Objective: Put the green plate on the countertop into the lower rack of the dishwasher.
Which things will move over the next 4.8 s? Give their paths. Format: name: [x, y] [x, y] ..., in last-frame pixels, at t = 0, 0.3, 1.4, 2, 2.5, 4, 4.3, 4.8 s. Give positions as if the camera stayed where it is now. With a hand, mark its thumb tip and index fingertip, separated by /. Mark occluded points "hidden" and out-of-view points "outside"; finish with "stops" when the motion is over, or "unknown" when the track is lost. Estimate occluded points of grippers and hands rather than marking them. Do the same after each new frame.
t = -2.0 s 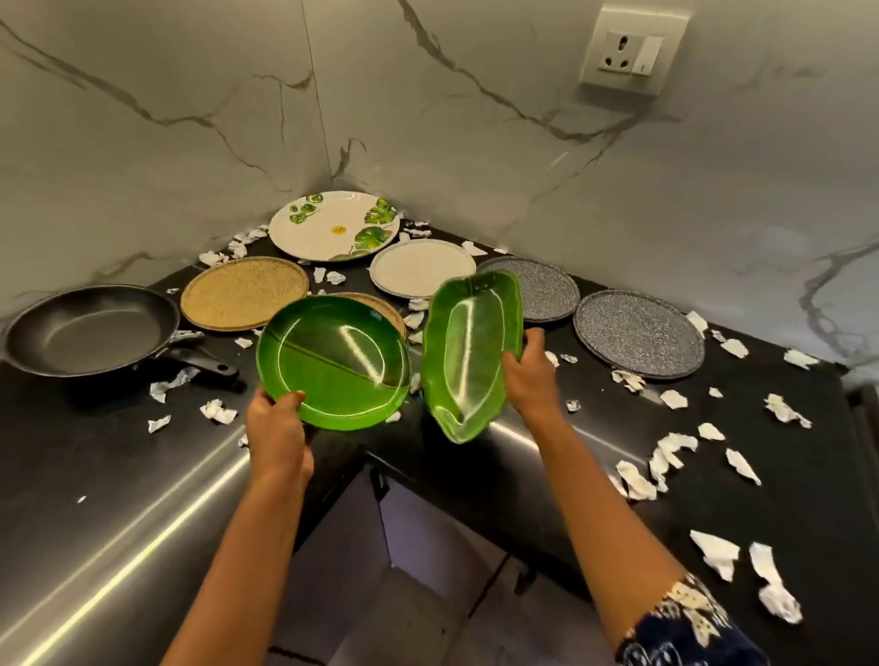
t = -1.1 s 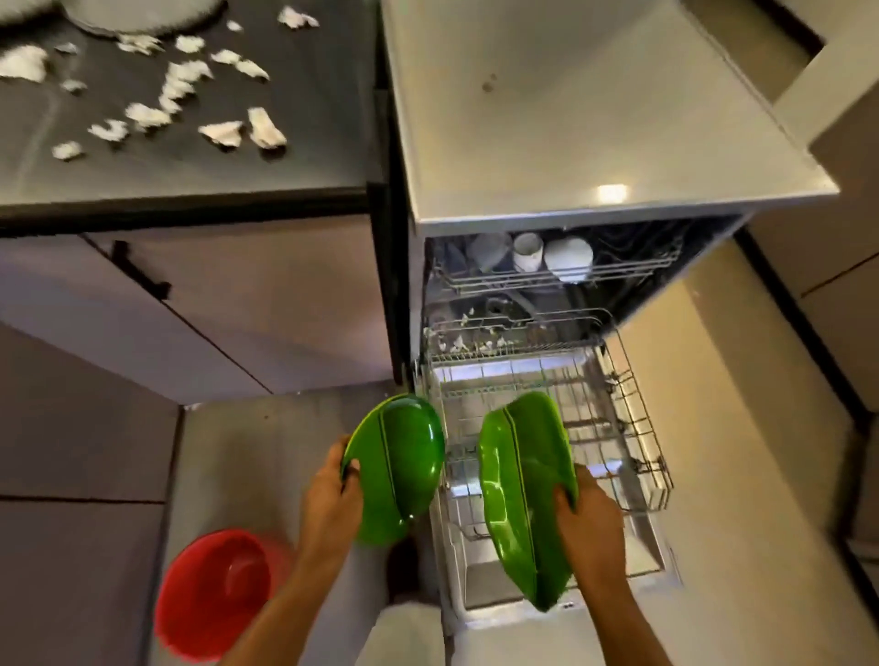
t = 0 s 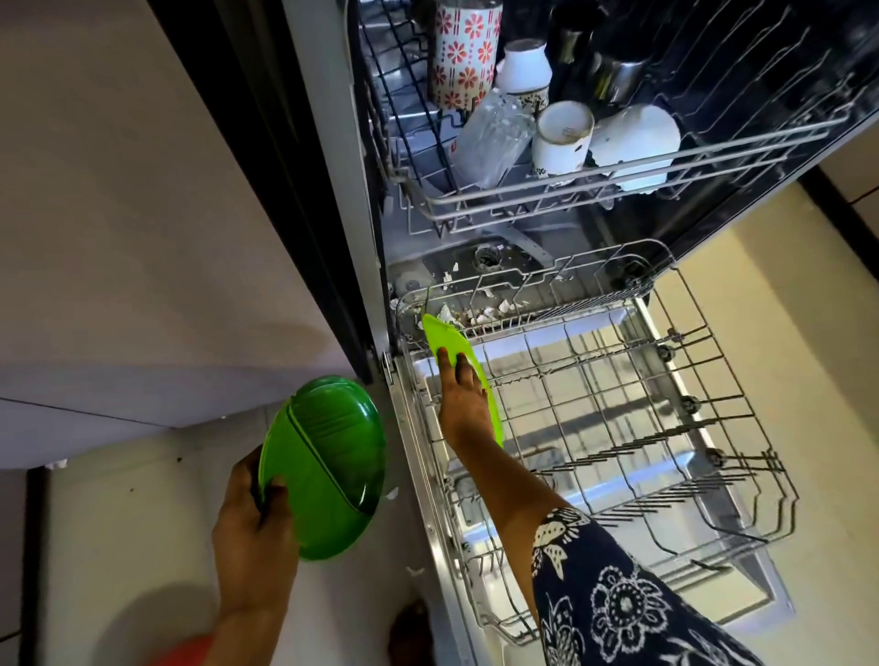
round green plate: [323, 467] [326, 471] [477, 542] [608, 529] [515, 523] [492, 546] [496, 552] [501, 555]
left hand: [278, 486]/[277, 445] [283, 490]/[279, 449] [409, 544]/[414, 521] [488, 639]/[456, 584] [480, 618]/[466, 578] [470, 560]/[454, 516] [472, 557]/[455, 523] [457, 563]/[462, 553]
right hand: [462, 402]/[447, 343] [472, 392]/[451, 333] [508, 513]/[500, 488] [646, 556]/[642, 518] [549, 602]/[539, 523] [489, 621]/[504, 534] [553, 599]/[551, 558] [607, 605]/[600, 575]

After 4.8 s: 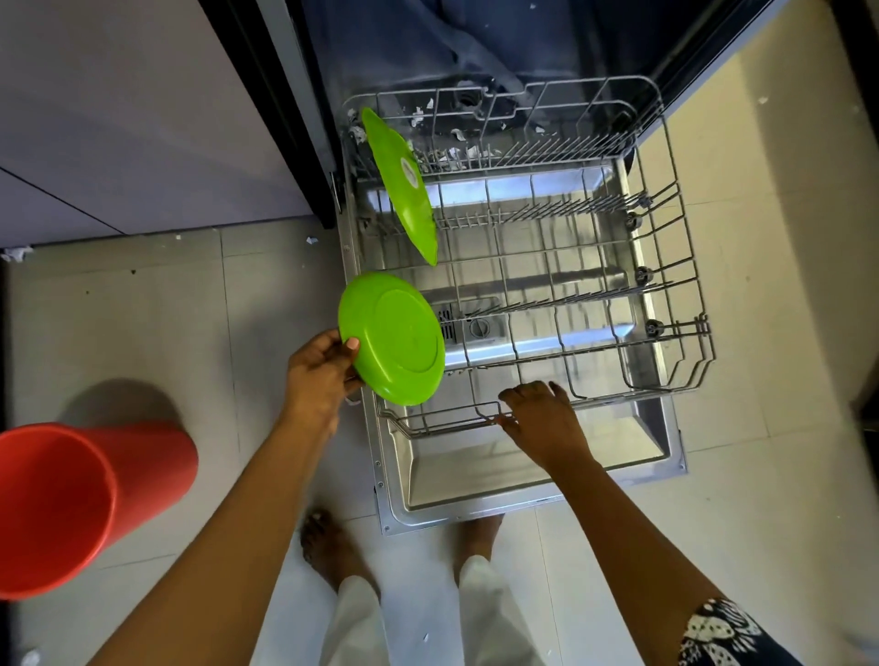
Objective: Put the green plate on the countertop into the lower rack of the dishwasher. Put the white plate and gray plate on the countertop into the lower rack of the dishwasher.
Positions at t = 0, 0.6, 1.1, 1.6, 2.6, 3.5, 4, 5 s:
round green plate: [393, 338] [416, 351] stops
left hand: [354, 345]/[358, 335] [397, 349]/[395, 352] [289, 355]/[285, 328] unknown
right hand: [498, 414]/[501, 395] [511, 407]/[517, 401] [423, 388]/[428, 375] unknown

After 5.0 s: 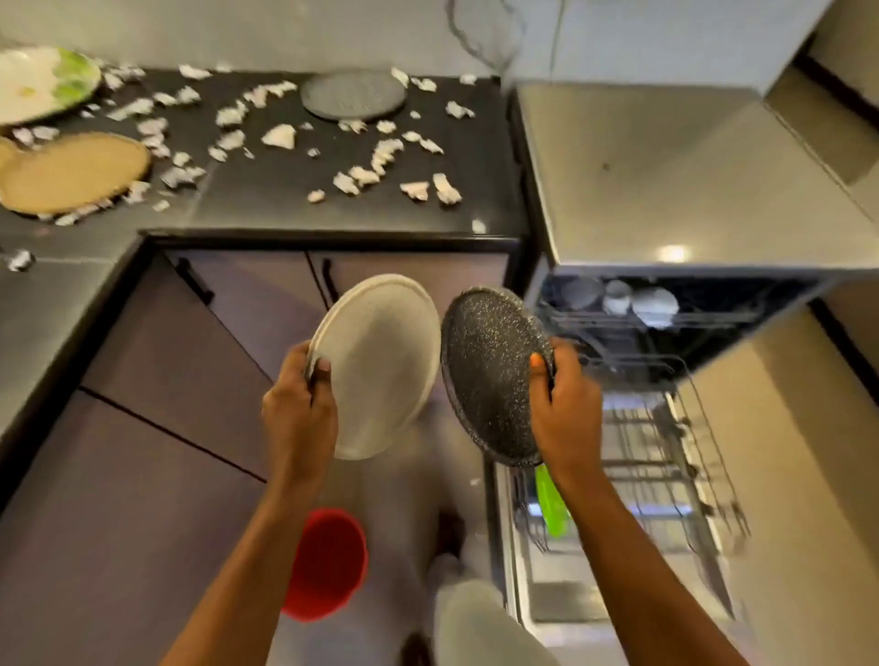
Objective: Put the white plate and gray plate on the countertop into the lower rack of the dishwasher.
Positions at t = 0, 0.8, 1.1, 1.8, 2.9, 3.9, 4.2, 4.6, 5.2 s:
plain white plate: [375, 364] [543, 498] [540, 493] [520, 501] [515, 505] [576, 510] [661, 491] [646, 494] [614, 494]
gray speckled plate: [496, 375] [670, 512] [632, 490] [600, 484] [576, 472] [575, 483] stops
left hand: [322, 357]/[329, 349] [522, 490]/[519, 482] [523, 493]/[520, 485] [503, 505]/[497, 496] [498, 511]/[493, 502] [532, 501]/[536, 492] [558, 535]/[535, 510] [569, 546]/[535, 516] [552, 555]/[525, 511]
right hand: [535, 356]/[538, 344] [690, 498]/[694, 493] [650, 474]/[652, 471] [609, 484]/[608, 471] [574, 484]/[583, 463] [620, 509]/[615, 498] [697, 504]/[700, 500] [670, 498]/[673, 493] [630, 491]/[631, 484]

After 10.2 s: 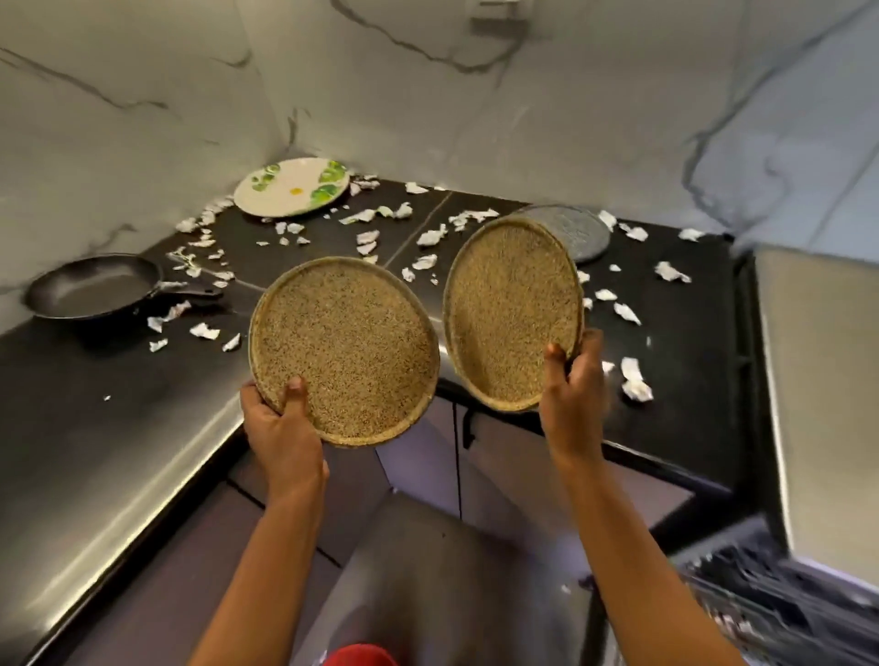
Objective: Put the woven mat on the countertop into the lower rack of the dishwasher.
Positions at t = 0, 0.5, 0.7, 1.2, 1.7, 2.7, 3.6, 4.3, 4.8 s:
tan woven-look round plate: [345, 350] [470, 607] outside outside outside outside outside outside outside
tan woven-look round plate: [512, 313] outside outside outside outside outside hidden outside outside
left hand: [294, 376]/[284, 368] [417, 607]/[412, 605] outside outside outside outside outside outside outside
right hand: [556, 345]/[559, 336] outside outside outside outside outside outside outside outside

